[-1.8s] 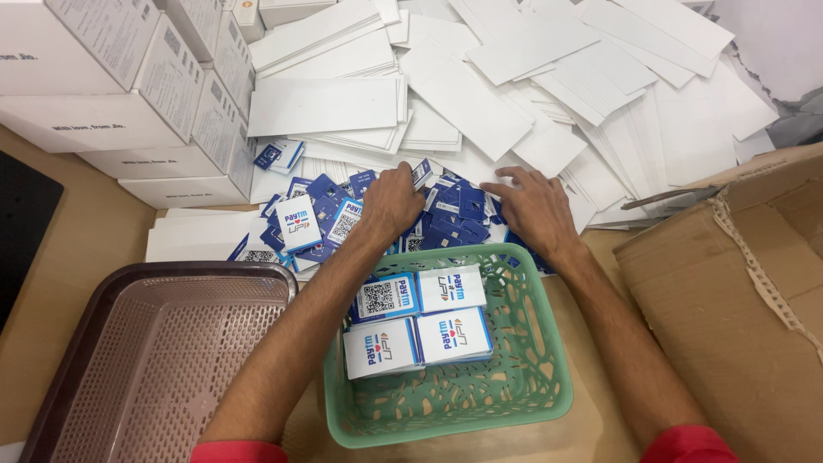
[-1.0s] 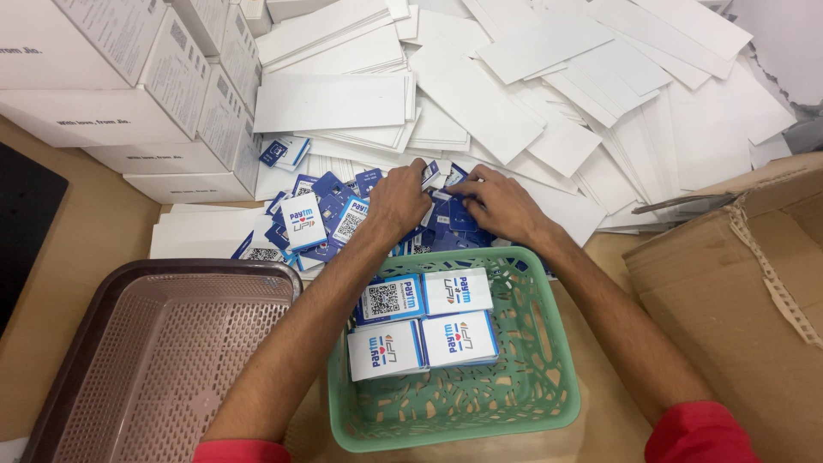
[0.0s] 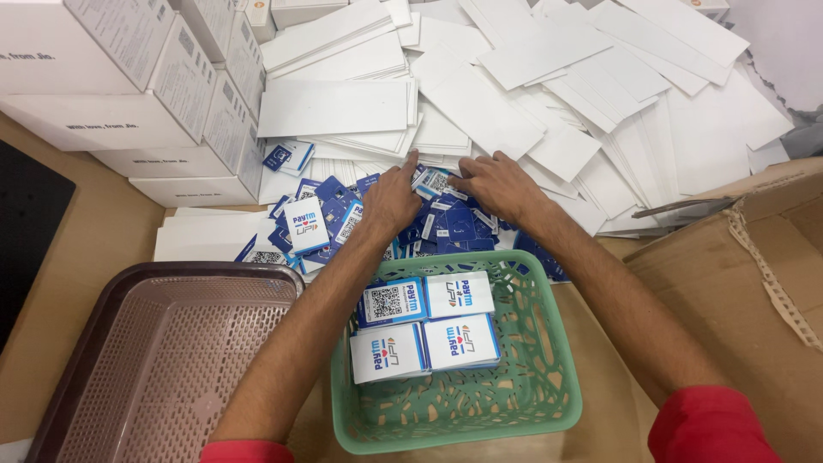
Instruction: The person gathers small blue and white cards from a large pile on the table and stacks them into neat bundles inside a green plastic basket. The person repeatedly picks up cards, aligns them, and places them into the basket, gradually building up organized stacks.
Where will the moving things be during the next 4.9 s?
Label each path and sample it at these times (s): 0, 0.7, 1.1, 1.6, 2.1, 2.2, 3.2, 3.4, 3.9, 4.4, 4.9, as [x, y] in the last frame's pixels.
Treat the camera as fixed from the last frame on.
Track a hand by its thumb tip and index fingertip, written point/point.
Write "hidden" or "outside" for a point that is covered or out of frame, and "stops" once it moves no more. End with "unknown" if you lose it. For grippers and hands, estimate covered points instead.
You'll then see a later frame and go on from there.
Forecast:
stack of blue and white cards: [418, 177] [406, 162] [398, 146] [380, 138] [332, 149] [297, 153] [292, 184] [285, 160] [361, 159] [344, 160] [254, 160]
blue Paytm QR card: [433, 183] [429, 189] [423, 133] hidden hidden hidden hidden hidden hidden hidden hidden
blue Paytm QR card: [350, 224] [350, 224] [350, 224] [350, 224] [350, 224] [350, 224] [357, 220] [360, 195] [396, 163] hidden hidden
left hand: [412, 198]/[410, 157] [416, 172]/[398, 170] [423, 137]/[410, 148] [410, 153]/[402, 139] [345, 168]/[348, 157] [317, 165]/[322, 166] [290, 213]/[272, 193] [314, 184]/[298, 173] [397, 168]/[401, 160] [375, 188]/[374, 165] [292, 170]/[279, 158]
right hand: [475, 189]/[452, 182] [441, 195]/[446, 183] [428, 151]/[439, 142] [401, 171]/[400, 110] [328, 171]/[325, 127] [326, 171]/[326, 140] [366, 219]/[362, 207] [369, 204]/[376, 193] [402, 182]/[403, 178] [327, 176]/[321, 123] [301, 196]/[301, 174]

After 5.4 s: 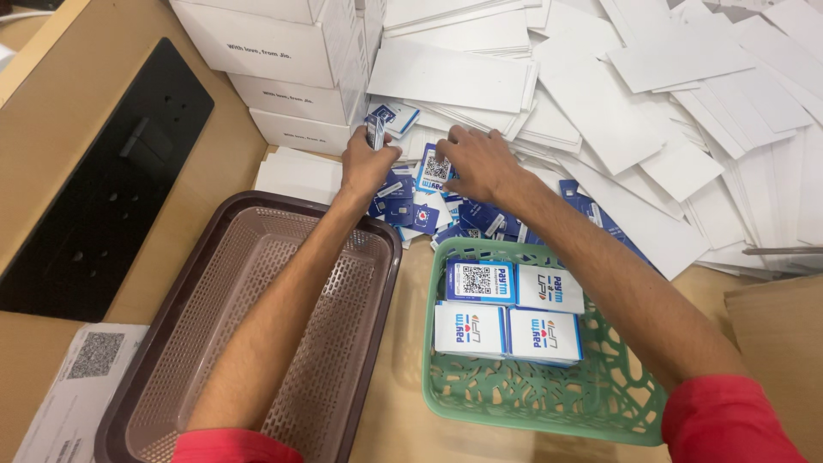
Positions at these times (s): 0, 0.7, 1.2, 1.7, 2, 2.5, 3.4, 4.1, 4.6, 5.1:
stack of blue and white cards: [377, 132] [383, 140] [387, 141] [392, 141] [393, 143] [396, 145] [517, 124] [507, 136] [517, 136] [536, 143]
blue Paytm QR card: [435, 168] [437, 185] [460, 189] [453, 186] [451, 184] [459, 170] [535, 147] hidden hidden hidden
left hand: [396, 149]/[385, 140] [401, 156]/[391, 146] [404, 157]/[395, 150] [407, 159]/[397, 153] [408, 161]/[398, 155] [409, 161]/[396, 154] [543, 129]/[539, 121] [520, 133]/[531, 137] [539, 160]/[536, 141] [548, 173]/[550, 150]
right hand: [448, 194]/[441, 162] [445, 211]/[428, 172] [479, 184]/[475, 154] [444, 207]/[479, 180] [438, 209]/[471, 182] [452, 219]/[478, 189] [547, 126]/[532, 124] [531, 213]/[525, 114] [542, 189]/[558, 91] [532, 154]/[534, 121]

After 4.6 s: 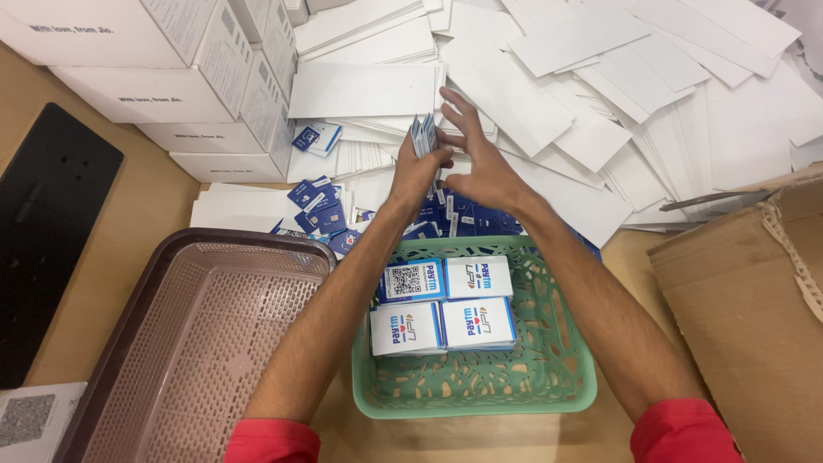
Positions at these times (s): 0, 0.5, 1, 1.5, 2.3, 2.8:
stack of blue and white cards: [423, 136] [438, 140] [446, 139] [443, 136] [438, 136] [445, 130]
left hand: [448, 156]/[444, 138] [461, 166]/[460, 143] [464, 169]/[458, 141] [460, 163]/[458, 147] [461, 160]/[455, 144] [478, 156]/[463, 138]
right hand: [450, 184]/[442, 88] [428, 154]/[427, 121] [429, 152]/[432, 113] [429, 153]/[435, 110] [432, 158]/[433, 110] [442, 137]/[447, 99]

